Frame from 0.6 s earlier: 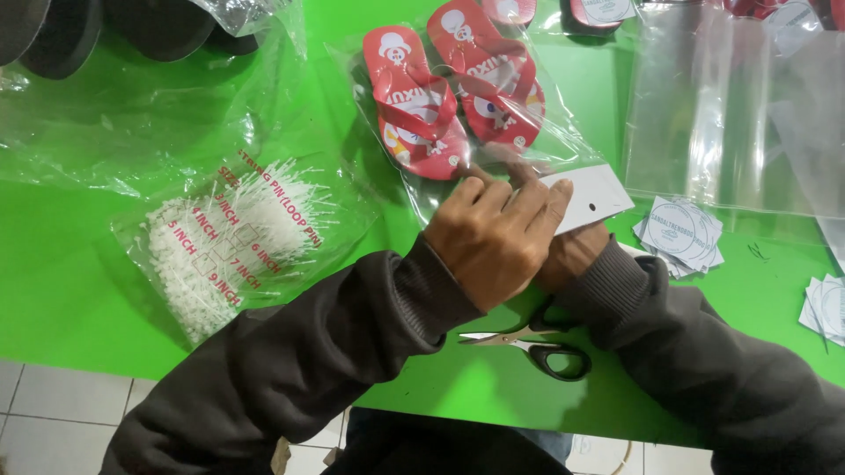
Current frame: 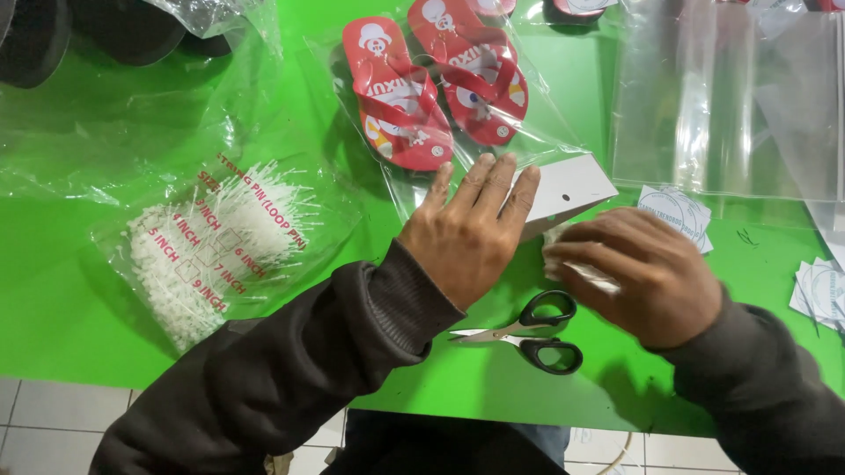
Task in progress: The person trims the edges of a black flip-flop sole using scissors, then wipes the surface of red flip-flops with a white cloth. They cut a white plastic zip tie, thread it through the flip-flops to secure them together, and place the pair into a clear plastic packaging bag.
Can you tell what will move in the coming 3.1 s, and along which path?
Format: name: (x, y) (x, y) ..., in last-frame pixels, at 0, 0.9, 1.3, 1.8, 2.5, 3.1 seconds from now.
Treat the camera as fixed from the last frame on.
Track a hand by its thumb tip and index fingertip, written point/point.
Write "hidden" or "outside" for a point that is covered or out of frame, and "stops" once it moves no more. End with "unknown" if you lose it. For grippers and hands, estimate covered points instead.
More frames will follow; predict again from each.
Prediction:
white paper label with round logo: (676, 214) (661, 220) (696, 210) (473, 159) (385, 79) (386, 80)
black-handled scissors: (520, 335) (520, 335) (520, 335) (520, 335) (503, 345) (504, 346)
left hand: (511, 208)/(531, 171) (514, 198)/(529, 172) (510, 183)/(525, 170) (531, 174)/(528, 182) (546, 194)/(545, 201) (546, 195)/(546, 202)
right hand: (554, 269)/(555, 251) (669, 231)/(675, 196) (717, 203)/(732, 187) (528, 242)/(524, 232) (392, 135)/(395, 97) (397, 131)/(408, 108)

